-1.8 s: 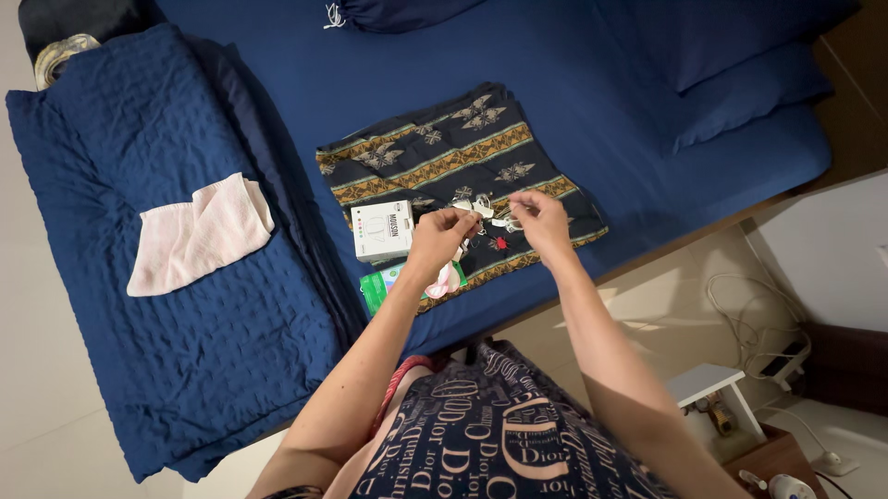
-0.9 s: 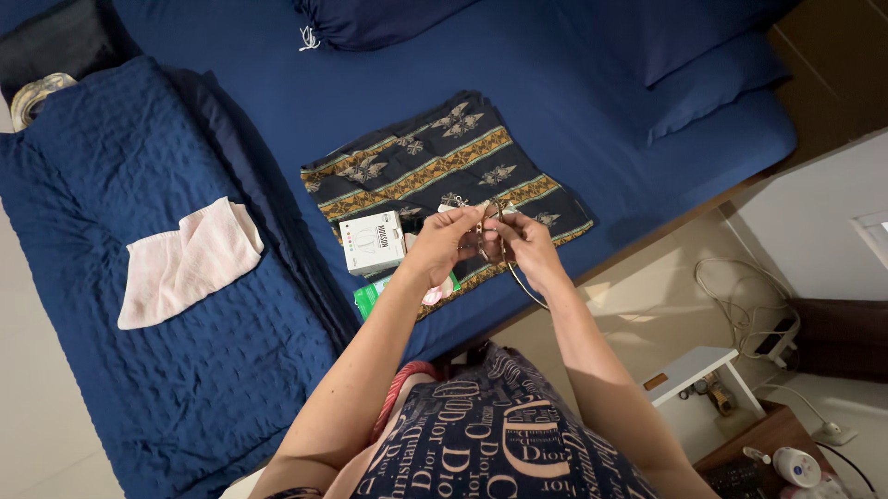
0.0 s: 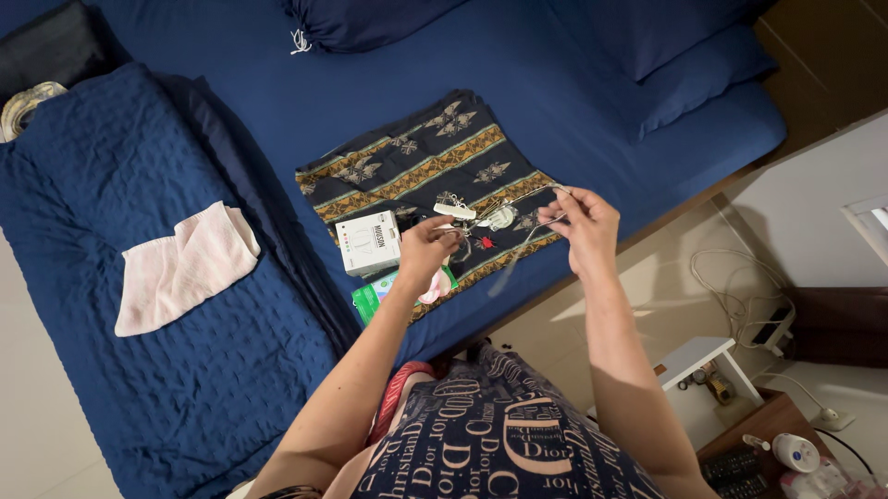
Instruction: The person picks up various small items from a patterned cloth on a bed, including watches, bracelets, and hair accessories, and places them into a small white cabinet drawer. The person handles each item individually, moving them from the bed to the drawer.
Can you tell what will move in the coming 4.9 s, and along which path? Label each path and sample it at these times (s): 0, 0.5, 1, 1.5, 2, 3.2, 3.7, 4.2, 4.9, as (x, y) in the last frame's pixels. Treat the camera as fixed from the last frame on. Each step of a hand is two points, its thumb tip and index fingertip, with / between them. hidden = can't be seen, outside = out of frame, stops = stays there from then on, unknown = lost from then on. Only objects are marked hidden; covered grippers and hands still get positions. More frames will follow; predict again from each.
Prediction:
silver coiled wire bracelet: (524, 241) (512, 215) (489, 223) (486, 241) (506, 231) (499, 242) (469, 219) (478, 235) (488, 248)
left hand: (452, 235)/(451, 219) (399, 212)/(393, 207) (461, 238)/(454, 214) (497, 231)/(495, 226) (493, 251)/(492, 248) (486, 232)/(499, 230) (464, 221)/(479, 219) (473, 227)/(486, 225) (488, 243)/(485, 244)
right hand: (561, 193)/(556, 193) (550, 211)/(546, 208) (525, 217)/(522, 210) (517, 231)/(515, 221) (527, 212)/(526, 209) (506, 246)/(501, 206) (493, 254)/(492, 249) (508, 231)/(504, 232) (497, 226)/(505, 226)

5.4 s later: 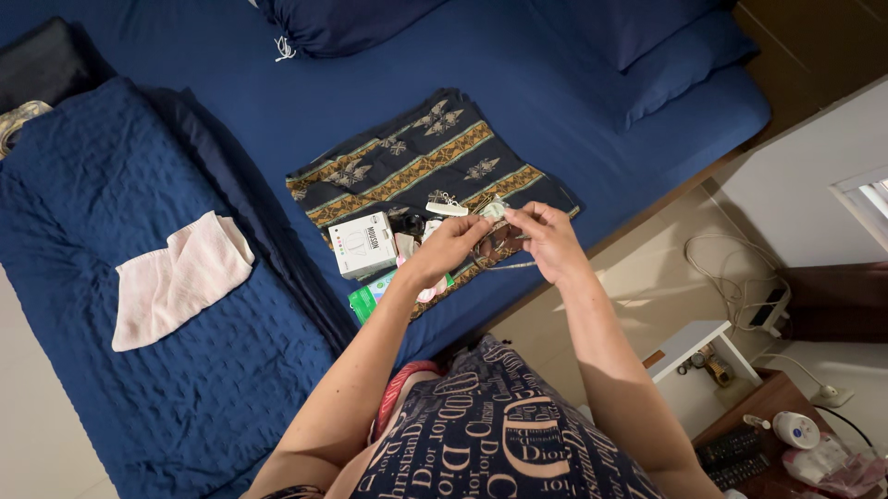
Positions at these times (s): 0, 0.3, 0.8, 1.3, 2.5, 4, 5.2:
silver coiled wire bracelet: (497, 245) (500, 255) (492, 252) (479, 247) (479, 238) (493, 254) (529, 249)
left hand: (490, 223)/(496, 242) (489, 233)/(499, 245) (478, 223)/(484, 237) (460, 226)/(465, 238) (469, 233)/(475, 243) (482, 243)/(486, 246) (518, 245)/(518, 249)
right hand: (512, 212)/(517, 221) (507, 223)/(514, 225) (509, 223)/(501, 219) (501, 279)/(504, 271) (488, 242)/(486, 232) (520, 231)/(512, 222) (561, 252)/(550, 251)

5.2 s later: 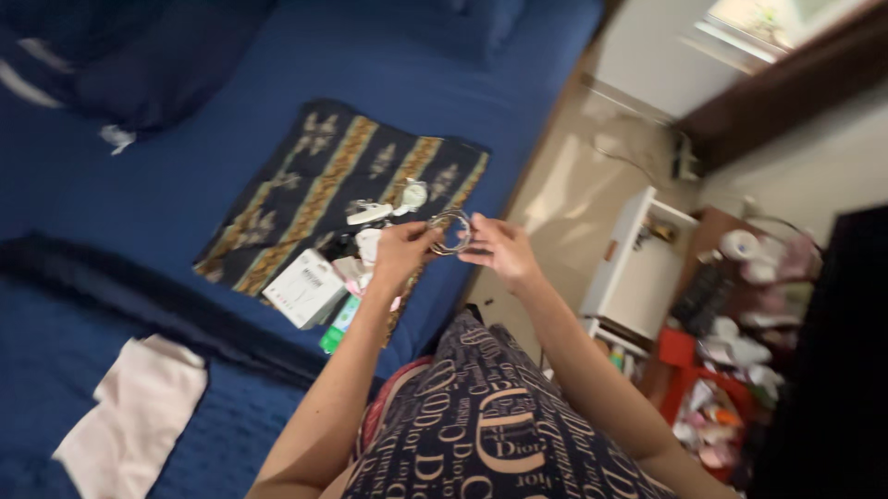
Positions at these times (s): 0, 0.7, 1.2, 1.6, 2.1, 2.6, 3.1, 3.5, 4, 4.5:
silver coiled wire bracelet: (450, 231) (539, 247) (597, 252) (633, 258) (636, 258) (627, 259) (627, 253) (629, 253) (528, 322) (528, 322)
left hand: (437, 233)/(440, 236) (529, 243)/(530, 243) (591, 249)/(588, 241) (630, 253)/(619, 233) (625, 243)/(613, 230) (617, 231)/(607, 221) (605, 237)/(596, 227) (597, 236)/(588, 227) (591, 234)/(582, 225) (547, 229)/(536, 218)
right hand: (478, 222)/(470, 225) (559, 249)/(554, 242) (615, 260)/(611, 252) (648, 268)/(644, 263) (640, 268)/(639, 269) (632, 262)/(628, 262) (628, 256)/(627, 258) (627, 256)/(626, 260) (627, 256)/(630, 255) (585, 225)/(588, 225)

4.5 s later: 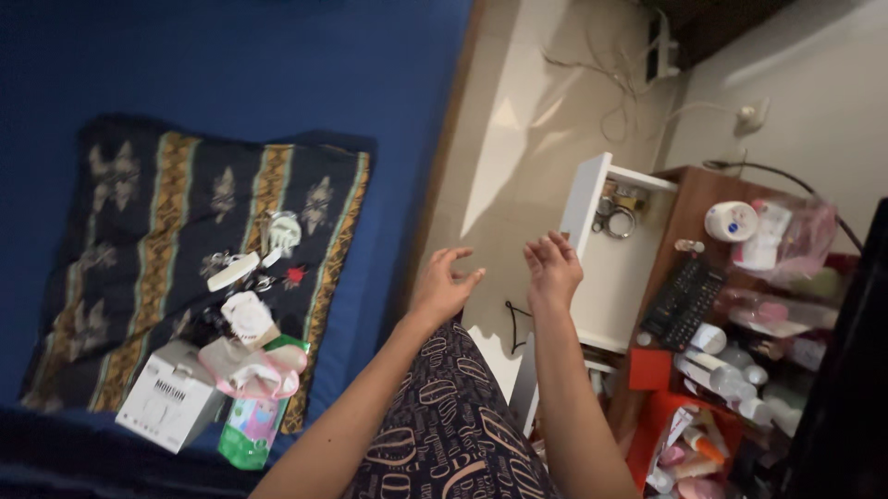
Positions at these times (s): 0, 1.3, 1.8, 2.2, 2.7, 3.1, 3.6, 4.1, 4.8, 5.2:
silver chain bracelet: hidden hidden (238, 393) (238, 393) (246, 387) (240, 397) (184, 449) (198, 460) (345, 387) (438, 384)
white comb: (233, 272) (233, 272) (255, 346) (278, 312) (234, 263) stops
left hand: (481, 273)/(468, 251) (265, 444)/(231, 420) (269, 424)/(250, 397) (270, 432)/(258, 401) (266, 434)/(244, 401) (266, 433)/(241, 401) (243, 431)/(214, 403) (259, 432)/(263, 421) (352, 365)/(358, 346) (430, 364)/(433, 345)
right hand: (547, 238)/(553, 234) (257, 371)/(254, 361) (266, 354)/(267, 344) (280, 329)/(278, 320) (275, 377)/(277, 367) (274, 379)/(279, 375) (252, 399)/(251, 393) (272, 390)/(260, 386) (398, 352)/(399, 345) (479, 342)/(478, 336)

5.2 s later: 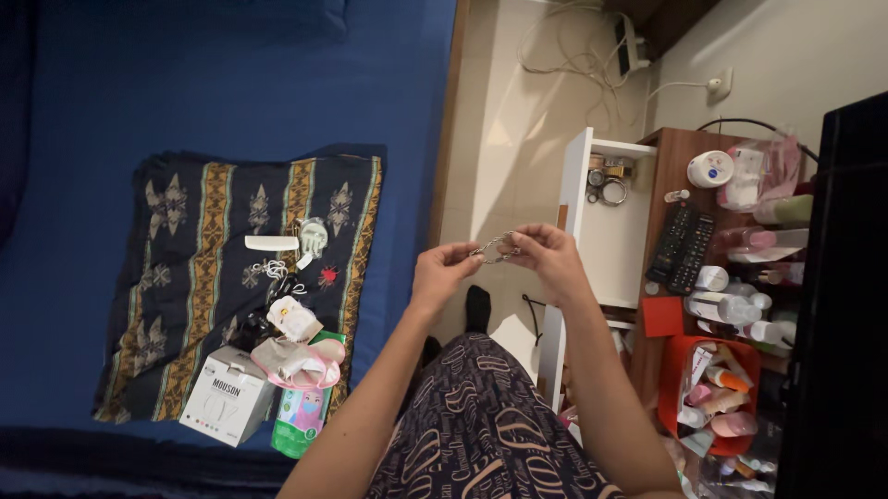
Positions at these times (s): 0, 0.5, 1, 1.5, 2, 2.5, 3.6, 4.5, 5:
silver chain bracelet: (495, 249) (571, 222) (638, 190) (606, 183) (601, 179) (602, 181) (591, 208) (591, 208) hidden
white cloth with pink trim: (298, 365) (298, 365) (298, 365) (298, 365) (298, 365) (298, 365) (298, 365) (332, 472) outside
left hand: (480, 259)/(478, 247) (536, 224)/(541, 217) (581, 213)/(574, 197) (566, 199)/(558, 187) (558, 197)/(551, 186) (551, 201)/(544, 188) (393, 292)/(381, 278) (322, 484)/(297, 472) outside
right hand: (519, 235)/(516, 234) (592, 218)/(587, 215) (644, 191)/(643, 192) (614, 188)/(615, 190) (604, 183)/(606, 183) (596, 196)/(604, 189) (461, 238)/(460, 223) (352, 445)/(345, 428) (344, 492)/(321, 484)

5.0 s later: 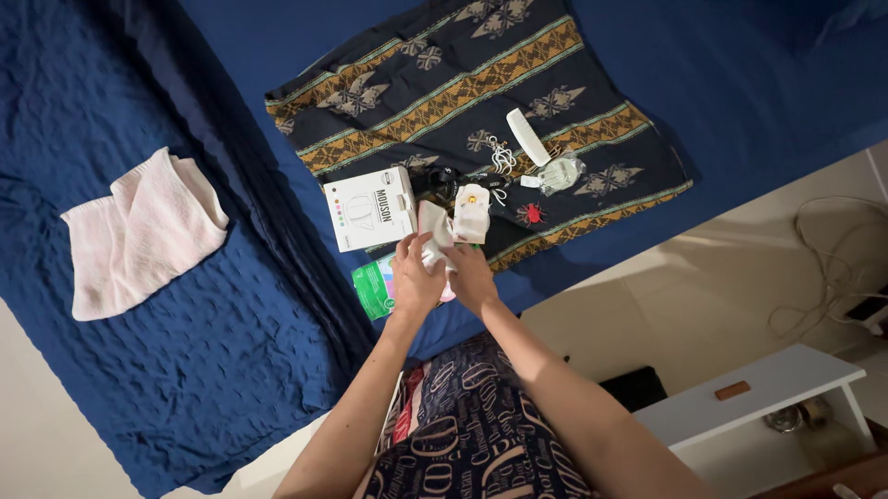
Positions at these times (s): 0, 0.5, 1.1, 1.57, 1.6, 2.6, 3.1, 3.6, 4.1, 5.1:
white comb: (527, 137) (527, 137) (527, 137) (527, 137) (527, 137) (527, 137) (527, 137) (527, 137) (527, 137) (543, 120)
pale green item in clear wrapper: (559, 173) (559, 173) (559, 173) (559, 173) (559, 173) (559, 173) (557, 174) (559, 186) (588, 186) (603, 194)
red hair clip: (531, 213) (531, 213) (549, 203) (539, 210) (540, 211) (531, 208) stops
round white pad: (433, 222) hidden hidden (482, 227) (482, 228) (504, 217) (491, 228) (481, 233) (491, 231) (491, 231)
left hand: (440, 262)/(429, 234) (484, 245)/(478, 213) (484, 251)/(495, 219) (481, 239)/(454, 209) (481, 238)/(454, 209) (490, 223)/(488, 222) (479, 231)/(471, 222) (470, 237)/(464, 227) (484, 238)/(477, 218) (489, 237)/(480, 222)
right hand: (451, 271)/(441, 249) (492, 255)/(485, 243) (533, 229)/(547, 216) (526, 230)/(539, 220) (526, 230)/(539, 220) (513, 221)/(508, 217) (553, 208)/(559, 176) (549, 207)/(560, 181) (568, 205)/(591, 177) (536, 154)/(530, 144)

